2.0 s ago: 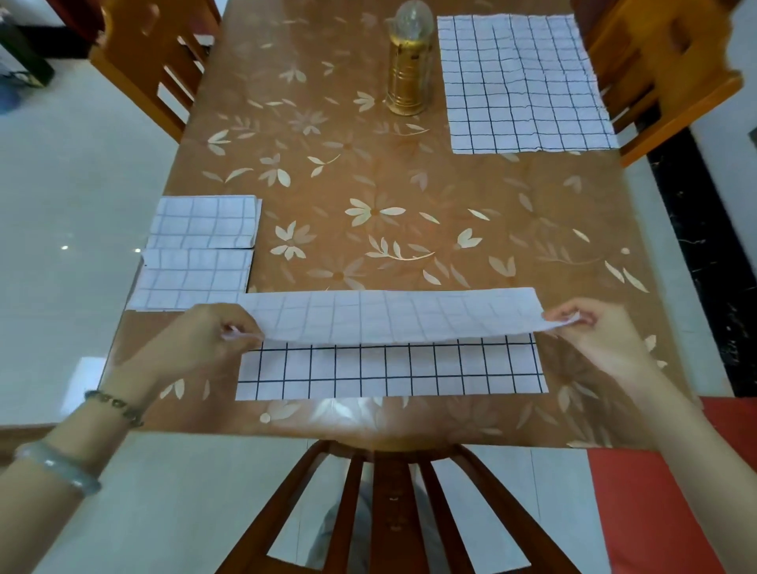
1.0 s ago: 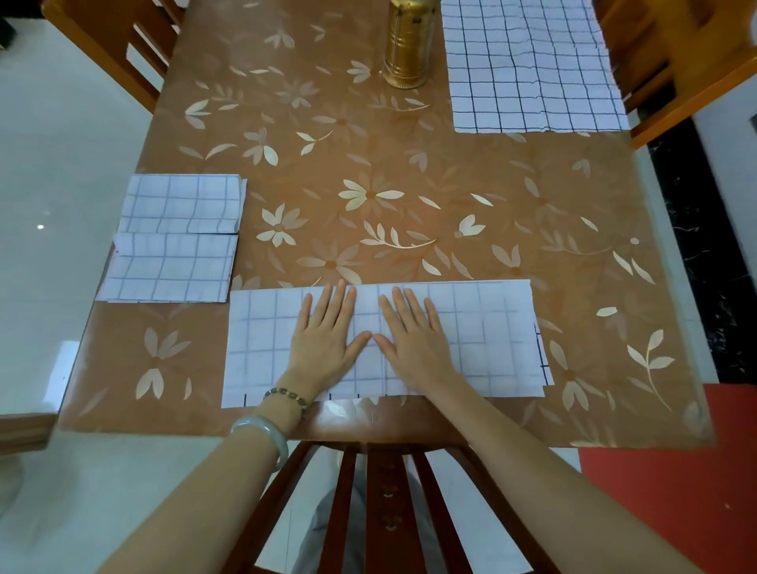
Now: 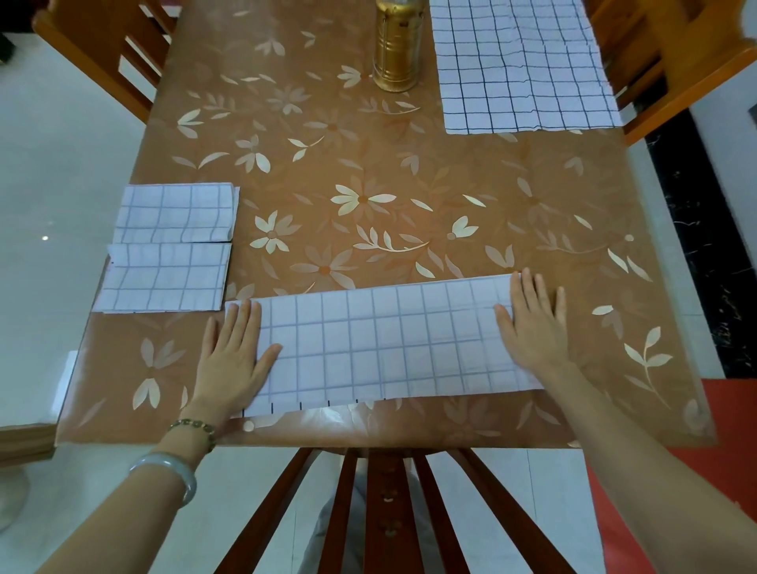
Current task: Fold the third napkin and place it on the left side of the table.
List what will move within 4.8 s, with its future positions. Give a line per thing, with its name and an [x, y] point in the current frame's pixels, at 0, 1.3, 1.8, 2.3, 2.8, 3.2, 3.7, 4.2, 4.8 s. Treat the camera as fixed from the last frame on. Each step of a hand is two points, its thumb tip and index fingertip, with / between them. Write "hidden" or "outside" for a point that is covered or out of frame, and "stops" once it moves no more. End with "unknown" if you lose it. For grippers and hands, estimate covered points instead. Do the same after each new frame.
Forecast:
white grid-patterned napkin: [384, 343] [385, 342] [385, 344] [372, 341] [335, 344] [398, 336] [401, 343] stops
left hand: [275, 343]/[250, 308] [280, 345]/[248, 314] [261, 347]/[225, 344] [227, 326]/[224, 332] [244, 326]/[245, 334] [396, 313]/[389, 330] [460, 334]/[433, 320] [369, 331]/[345, 300] [371, 328]/[349, 292]
right hand: [501, 305]/[520, 276] [501, 320]/[522, 291] [385, 346]/[382, 302] [363, 366]/[370, 297] [314, 378]/[322, 303] [412, 307]/[409, 295] [462, 329]/[457, 328] [466, 318]/[483, 305] [416, 318]/[427, 287]

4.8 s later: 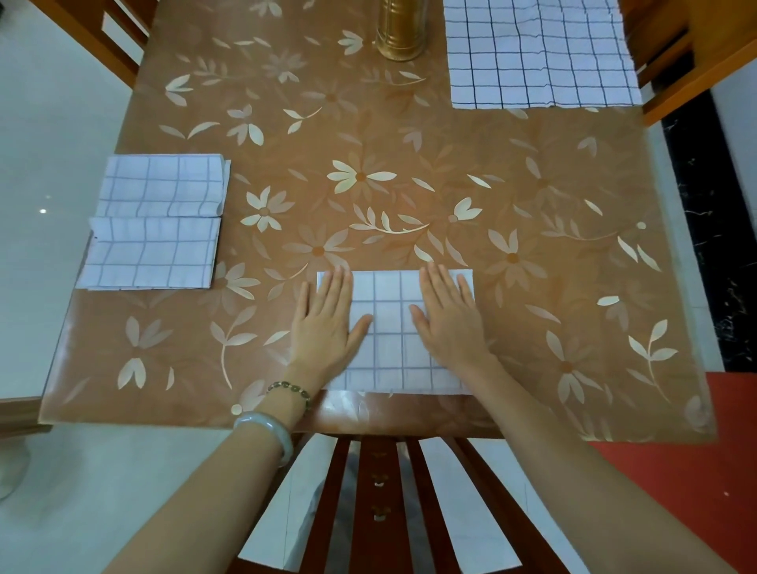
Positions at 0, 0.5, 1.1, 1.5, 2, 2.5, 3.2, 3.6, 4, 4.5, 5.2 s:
white grid-patterned napkin: [395, 331] [397, 331] [395, 330] [395, 331] [396, 330] [417, 328] [430, 326] [439, 325] [439, 333] stops
left hand: [365, 312]/[343, 275] [372, 338]/[350, 298] [333, 342]/[303, 299] [346, 311]/[297, 300] [347, 329]/[330, 316] [388, 343]/[390, 289] [429, 342]/[413, 280] [468, 348]/[457, 292] [450, 330]/[438, 299] [426, 333]/[404, 297] [414, 332]/[404, 291]
right hand: [413, 304]/[426, 272] [385, 326]/[392, 291] [462, 335]/[474, 302] [396, 320]/[393, 283] [396, 355]/[395, 284] [398, 372]/[394, 279] [408, 336]/[399, 279] [465, 295]/[459, 312] [467, 315]/[468, 320] [476, 318]/[479, 312] [450, 308]/[460, 280]

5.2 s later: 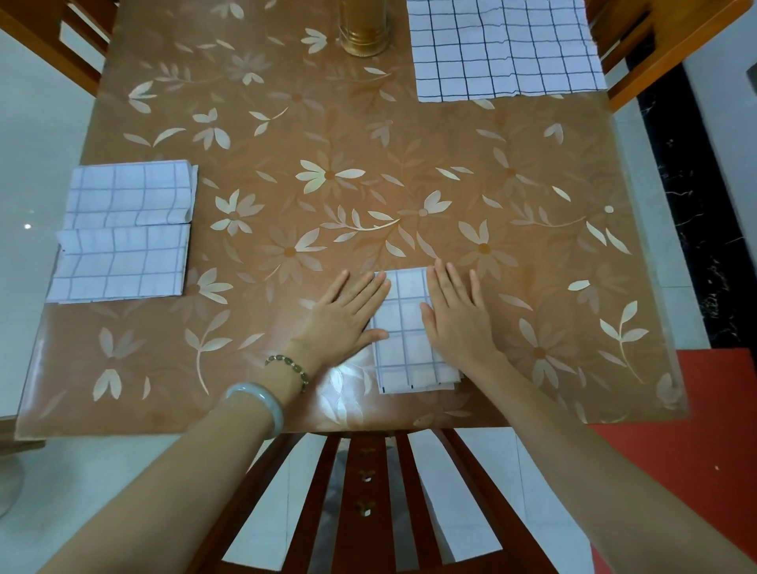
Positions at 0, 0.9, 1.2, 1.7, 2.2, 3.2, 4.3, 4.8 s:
white grid-patterned napkin: [409, 330] [410, 330] [408, 331] [409, 329] [411, 329] [218, 392] outside [93, 347]
left hand: [388, 328]/[378, 287] [386, 312]/[369, 266] [412, 341]/[393, 288] [389, 349]/[360, 302] [400, 328]/[380, 308] [155, 357]/[160, 335] outside [45, 347]/[38, 353]
right hand: [424, 302]/[433, 273] [424, 303]/[436, 271] [411, 304]/[414, 269] [436, 324]/[453, 291] [442, 330]/[451, 312] [277, 419]/[274, 380] [57, 403]/[77, 379] [168, 347]/[160, 353]

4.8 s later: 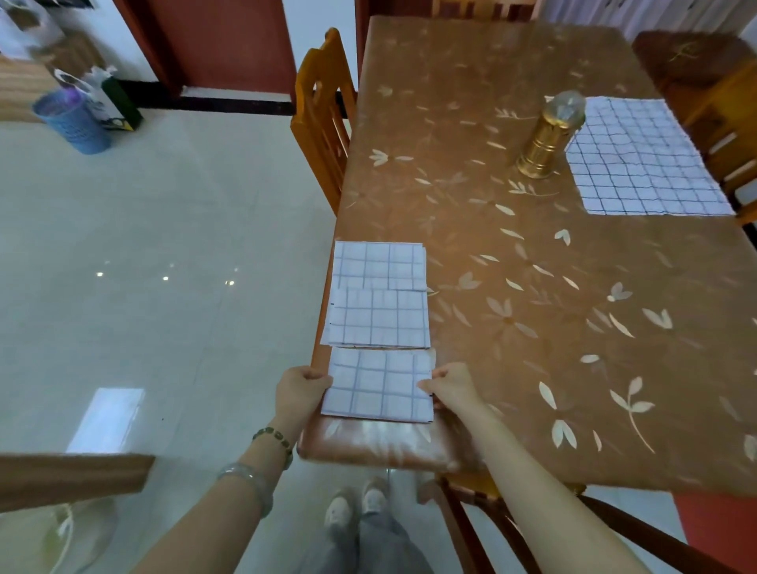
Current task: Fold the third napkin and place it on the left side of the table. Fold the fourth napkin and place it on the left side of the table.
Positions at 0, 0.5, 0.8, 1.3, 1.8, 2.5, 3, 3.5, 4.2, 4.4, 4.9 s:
left hand: [331, 381]/[330, 385] [328, 367]/[324, 377] [326, 359]/[316, 360] [359, 395]/[352, 371] [405, 336]/[402, 267] unknown
right hand: [421, 391]/[428, 395] [419, 375]/[422, 378] [418, 371]/[426, 366] [382, 394]/[397, 384] [442, 355]/[453, 310] unknown

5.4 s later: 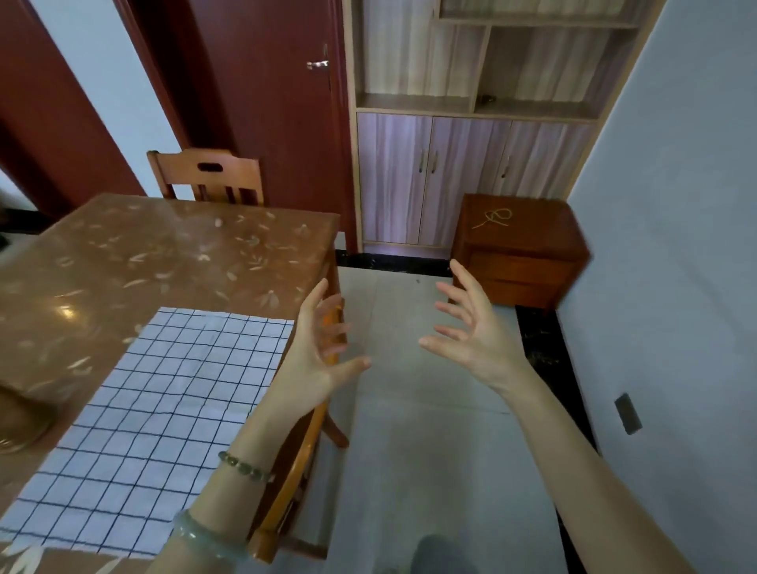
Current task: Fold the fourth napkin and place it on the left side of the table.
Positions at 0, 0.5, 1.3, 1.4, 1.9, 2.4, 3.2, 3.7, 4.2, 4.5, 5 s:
white grid-patterned napkin: [166, 414] [166, 414] [166, 414] [166, 414] [166, 414] [186, 410] [191, 417] [155, 394] [181, 394] [190, 402] [191, 403]
left hand: [375, 359]/[328, 280] [310, 272]/[248, 239] [188, 351]/[90, 355] [172, 358]/[69, 365] [134, 379]/[36, 391] [40, 484]/outside [25, 503]/[16, 522] outside [84, 546]/[82, 573] [137, 544]/[138, 533] [143, 532]/[126, 517]
right hand: [414, 340]/[452, 261] [331, 254]/[325, 199] [189, 309]/[143, 265] [175, 317]/[128, 274] [153, 332]/[113, 294] [164, 317]/[146, 306] [164, 316]/[161, 317] [144, 281]/[140, 281] [226, 293]/[221, 292] [251, 308]/[247, 312] [247, 301]/[235, 307]

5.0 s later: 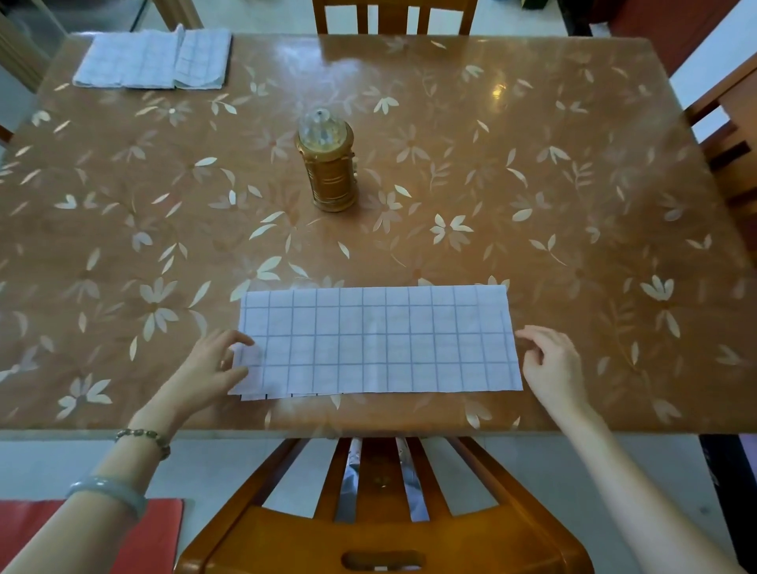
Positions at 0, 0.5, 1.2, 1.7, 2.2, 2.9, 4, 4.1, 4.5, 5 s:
white grid-patterned napkin: [377, 340] [375, 341] [374, 342] [380, 341] [378, 341] [372, 338] [446, 323] [441, 325] [446, 332] [446, 339]
left hand: [245, 371]/[255, 349] [360, 321]/[352, 298] [282, 318]/[252, 291] [278, 337]/[238, 331] [277, 334]/[255, 343] [263, 318]/[250, 314] [457, 294]/[455, 303] [462, 299]/[466, 301] [515, 324]/[499, 323] [421, 327]/[390, 299]
right hand: [536, 352]/[521, 335] [359, 307]/[362, 297] [466, 308]/[484, 284] [379, 333]/[369, 308] [375, 348]/[377, 301] [379, 365]/[375, 299] unknown

